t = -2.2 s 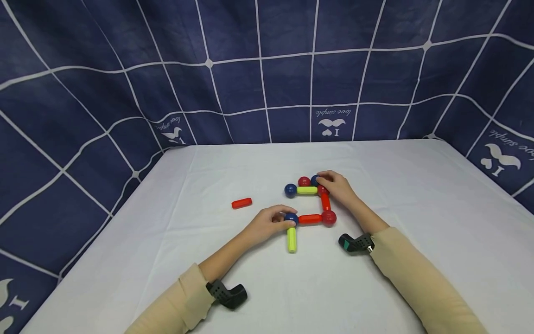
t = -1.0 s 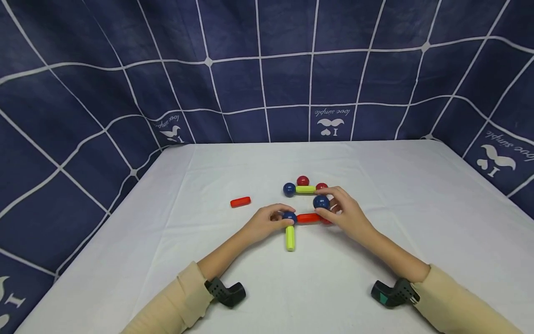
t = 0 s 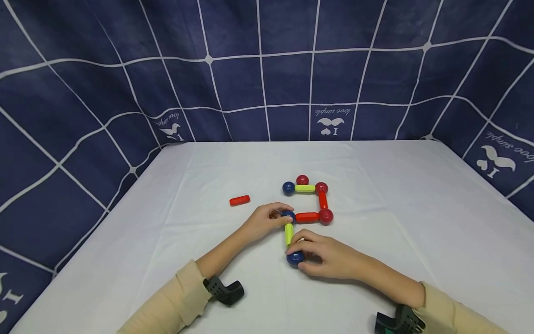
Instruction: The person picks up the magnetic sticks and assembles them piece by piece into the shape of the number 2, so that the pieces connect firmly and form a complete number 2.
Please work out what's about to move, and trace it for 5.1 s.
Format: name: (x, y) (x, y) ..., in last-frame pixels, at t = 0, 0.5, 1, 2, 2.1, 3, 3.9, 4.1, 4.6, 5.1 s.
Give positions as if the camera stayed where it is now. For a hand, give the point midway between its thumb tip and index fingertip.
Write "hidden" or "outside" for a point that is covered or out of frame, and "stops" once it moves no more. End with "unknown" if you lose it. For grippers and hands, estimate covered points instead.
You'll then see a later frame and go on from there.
red magnetic stick: (239, 200) (239, 200) (239, 200) (239, 200) (239, 200) hidden (249, 198) (267, 201) (306, 234) (313, 250)
left hand: (291, 217) (291, 217) (291, 218) (291, 218) (291, 218) (268, 200) (243, 201) (262, 206) (303, 239) (312, 256)
right hand: (289, 265) (286, 266) (283, 265) (320, 216) stops

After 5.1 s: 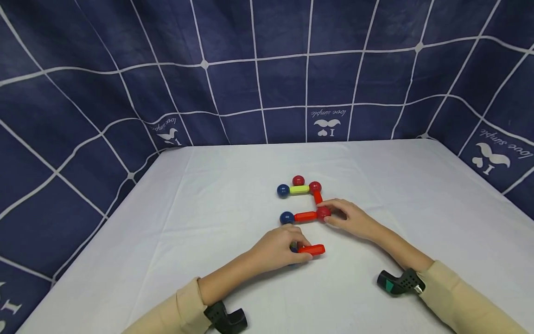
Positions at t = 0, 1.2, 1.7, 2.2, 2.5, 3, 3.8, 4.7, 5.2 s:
red magnetic ball: (298, 181) (298, 181) (298, 181) (298, 179) (303, 176) (323, 188) (330, 237) (331, 246) (330, 247)
left hand: (310, 257) (311, 262) (310, 262) (310, 262) (311, 262) (309, 257) (308, 254) (307, 254) (294, 237)
right hand: (319, 215) (316, 187) (301, 177) (296, 177) (302, 174) (323, 187) (322, 242) (327, 248) (325, 228)

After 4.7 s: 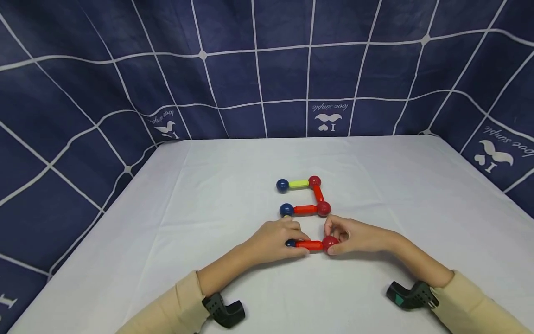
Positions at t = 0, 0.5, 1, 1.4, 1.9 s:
blue magnetic ball: (290, 243) (287, 246) (287, 246) (286, 241) (285, 221)
red magnetic stick: (310, 246) (308, 246) (308, 246) (307, 242) (304, 222)
red magnetic ball: (330, 244) (330, 246) (330, 246) (329, 241) (323, 223)
chain of magnetic sticks and balls: (305, 210) (306, 210) (306, 210) (306, 207) (305, 192)
left hand: (307, 252) (294, 235) (290, 254) (290, 248) (286, 225)
right hand: (326, 246) (325, 226) (321, 211) (321, 207) (319, 193)

